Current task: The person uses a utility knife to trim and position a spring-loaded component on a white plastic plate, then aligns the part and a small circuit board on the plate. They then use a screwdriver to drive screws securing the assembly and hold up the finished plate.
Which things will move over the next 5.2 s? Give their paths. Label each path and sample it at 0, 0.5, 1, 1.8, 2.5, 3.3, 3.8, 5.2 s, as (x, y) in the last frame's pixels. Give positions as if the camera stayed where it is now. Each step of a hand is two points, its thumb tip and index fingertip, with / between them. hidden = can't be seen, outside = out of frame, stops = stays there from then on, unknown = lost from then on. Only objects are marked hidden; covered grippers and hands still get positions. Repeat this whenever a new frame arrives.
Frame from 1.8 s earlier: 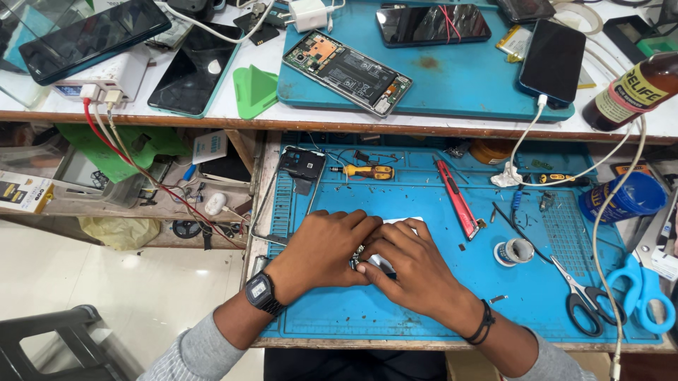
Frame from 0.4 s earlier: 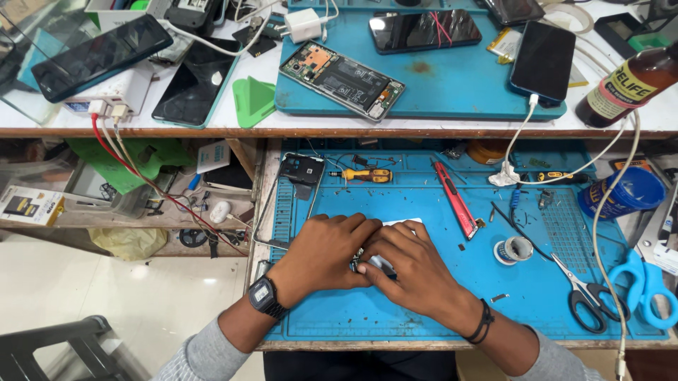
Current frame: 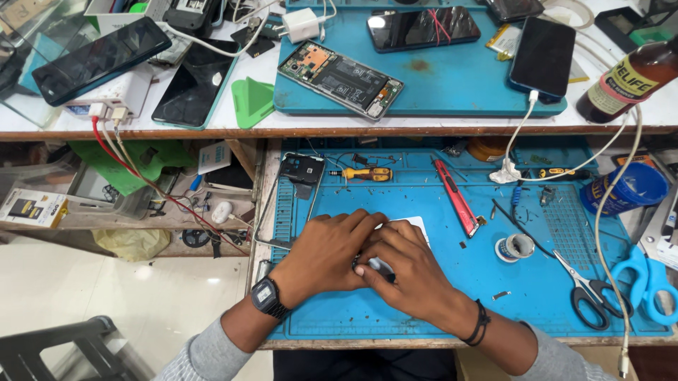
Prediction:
white spring-loaded holder plate: (383, 264) (382, 259) (403, 242) (403, 242) (403, 242) (382, 240) (378, 251) (379, 260)
small green circuit board: hidden hidden hidden (361, 251) (358, 254) (354, 257) (362, 262) (367, 265)
left hand: (373, 267)/(382, 219) (384, 276)/(383, 215) (426, 305)/(455, 263) outside (430, 284)/(435, 272) (372, 243)/(372, 220) (329, 175)/(367, 190) (355, 166)/(381, 181)
right hand: (363, 272)/(365, 262) (362, 268)/(365, 256) (353, 198)/(362, 187) (313, 152)/(325, 150) (385, 252)/(371, 254) (368, 280)/(367, 255) (394, 255)/(387, 243) (383, 263)/(378, 255)

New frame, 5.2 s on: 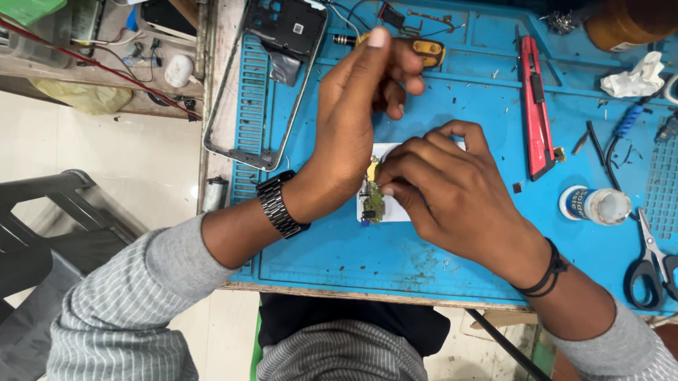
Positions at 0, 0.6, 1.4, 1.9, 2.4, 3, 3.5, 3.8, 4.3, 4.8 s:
white spring-loaded holder plate: (390, 190) (396, 196) (371, 225) (381, 201) stops
small green circuit board: (372, 194) (379, 231) (373, 255) (376, 246) stops
yellow-handled screwdriver: (403, 49) (403, 49) (403, 49) (403, 49) (403, 49) (403, 49) (393, 62) (429, 73) (422, 54) (413, 56)
small metal screwdriver bit: (581, 143) (581, 143) (581, 143) (576, 140) (573, 138) (535, 124) (488, 108) (506, 93) (513, 89) (526, 88)
left hand: (380, 36)/(417, 68) (448, 113)/(452, 109) (399, 181)/(414, 157) (397, 142)/(380, 129) (409, 139)/(388, 113) (344, 67)/(384, 13) (363, 58)/(370, 38) (388, 75)/(408, 57) (419, 81)/(402, 36) (408, 73)/(390, 28)
right hand: (393, 191)/(389, 182) (394, 228)/(384, 221) (390, 213)/(384, 206) (494, 120)/(493, 102) (584, 136)/(598, 130) (585, 110)/(589, 84) (499, 111)/(503, 94) (527, 91)/(534, 86) (537, 90)/(539, 85) (548, 86)/(548, 73)

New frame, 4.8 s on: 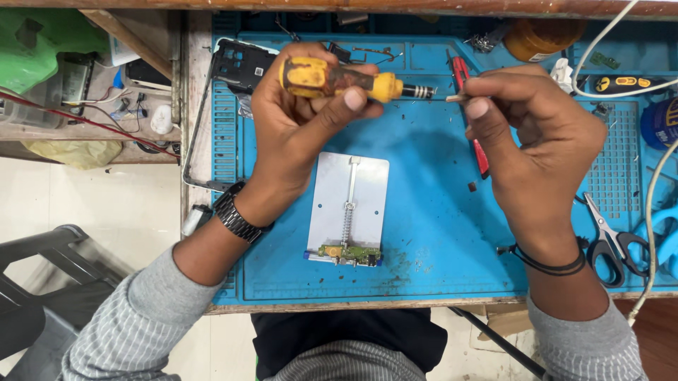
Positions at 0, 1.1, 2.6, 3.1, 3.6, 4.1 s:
yellow-handled screwdriver: (352, 83) (356, 97) (356, 93) (356, 89) (360, 94) (359, 97)
small metal screwdriver bit: (454, 98) (455, 119) (449, 115) (446, 118) (448, 122) (451, 133)
left hand: (357, 97)/(337, 62) (358, 108)/(345, 90) (357, 103)/(347, 83) (357, 103)/(348, 68) (364, 110)/(355, 73) (361, 114)/(350, 71)
right hand: (472, 95)/(472, 84) (466, 126)/(485, 117) (456, 119)/(475, 110) (453, 123)/(472, 116) (447, 126)/(466, 116) (430, 131)/(449, 117)

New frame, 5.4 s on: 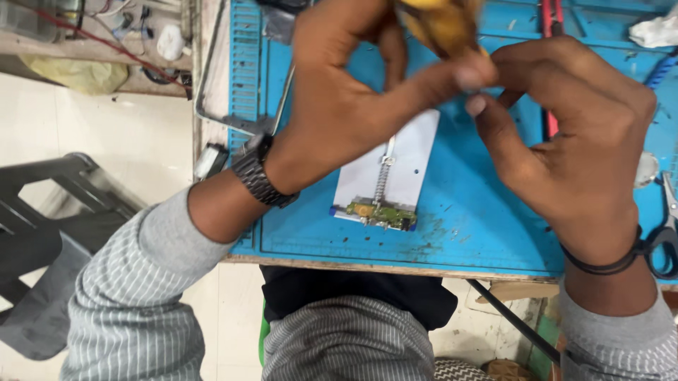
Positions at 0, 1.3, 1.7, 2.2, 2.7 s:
white spring-loaded holder plate: (388, 166) (388, 166) (403, 177) (393, 169) (391, 167)
yellow-handled screwdriver: (450, 32) (561, 206) (554, 208) (553, 211) (555, 218)
left hand: (468, 77)/(445, 16) (483, 139)/(492, 85) (414, 168)/(432, 124) (399, 173)/(425, 103) (399, 168)/(423, 103)
right hand: (486, 101)/(492, 83) (559, 237)/(534, 185) (529, 240)/(520, 190) (534, 243)/(524, 192) (545, 248)/(526, 193)

